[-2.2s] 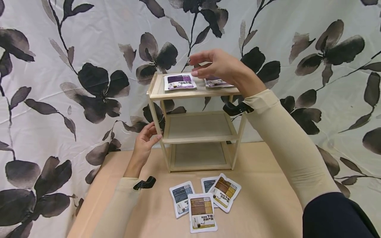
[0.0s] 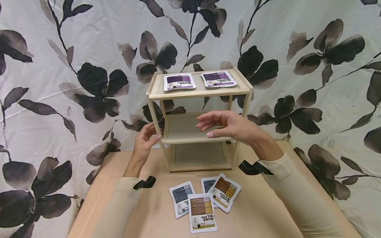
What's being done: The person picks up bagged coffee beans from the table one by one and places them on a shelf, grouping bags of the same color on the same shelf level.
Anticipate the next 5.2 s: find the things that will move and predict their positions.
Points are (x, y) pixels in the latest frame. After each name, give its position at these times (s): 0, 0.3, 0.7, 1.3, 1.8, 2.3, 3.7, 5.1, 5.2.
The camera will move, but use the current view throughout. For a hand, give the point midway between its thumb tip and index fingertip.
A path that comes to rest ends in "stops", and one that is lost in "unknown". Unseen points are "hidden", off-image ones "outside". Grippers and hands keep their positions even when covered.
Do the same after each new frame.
right hand: (208, 128) (206, 135) (206, 145) (207, 154) (208, 163) (208, 171) (207, 193) (202, 198) (202, 197)

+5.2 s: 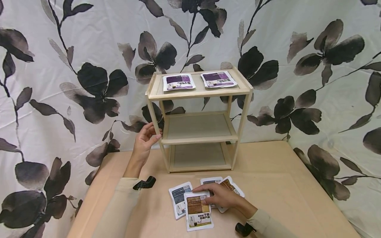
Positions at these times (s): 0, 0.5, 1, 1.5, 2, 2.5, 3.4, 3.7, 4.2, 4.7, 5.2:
brown and yellow coffee bag: (198, 211) (198, 211) (198, 211) (197, 211) (196, 207) (196, 198) (199, 172) (201, 165) (202, 152) (205, 140) (205, 130)
right hand: (202, 197) (203, 199) (201, 204) (200, 203) (202, 200) (203, 192) (209, 167) (210, 160) (213, 148) (217, 136) (217, 126)

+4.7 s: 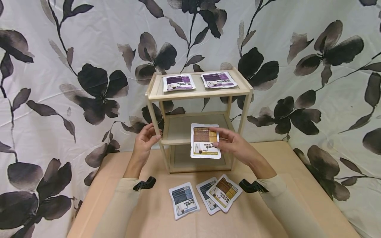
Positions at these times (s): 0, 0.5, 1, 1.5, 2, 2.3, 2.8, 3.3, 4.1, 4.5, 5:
brown and yellow coffee bag: (205, 141) (205, 131) (208, 125) (208, 123) (210, 122) (210, 123) (214, 122) stops
right hand: (217, 137) (217, 126) (218, 119) (217, 119) (219, 120) (220, 121) (224, 121) (226, 121) (216, 134) (214, 149) (218, 159)

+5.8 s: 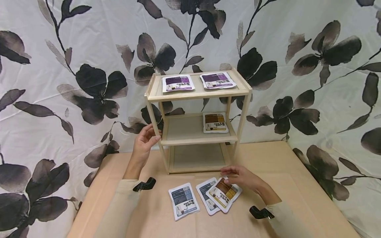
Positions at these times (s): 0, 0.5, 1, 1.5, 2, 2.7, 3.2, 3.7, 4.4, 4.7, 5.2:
right hand: (227, 176) (225, 177) (230, 183) (230, 184) (227, 182) (226, 189) (225, 187) stops

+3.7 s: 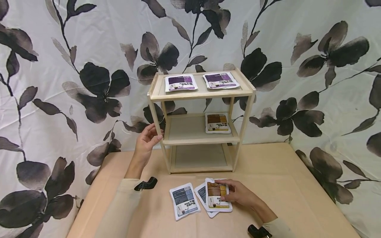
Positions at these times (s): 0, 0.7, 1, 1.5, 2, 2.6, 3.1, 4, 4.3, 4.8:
brown and yellow coffee bag: (218, 195) (218, 192) (219, 193) (218, 192) (218, 189) (215, 184) (211, 178) (204, 169) (203, 164) (198, 158)
right hand: (223, 191) (224, 188) (224, 191) (224, 188) (224, 184) (223, 177) (219, 172) (214, 160) (213, 156) (209, 149)

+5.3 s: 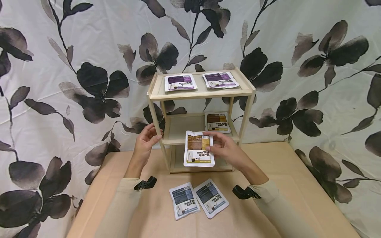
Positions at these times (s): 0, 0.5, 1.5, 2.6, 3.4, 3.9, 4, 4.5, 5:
brown and yellow coffee bag: (199, 149) (195, 139) (192, 126) (189, 122) stops
right hand: (209, 140) (205, 131) (200, 118) (198, 114) (204, 117) (206, 131) (205, 135) (206, 152) (208, 166)

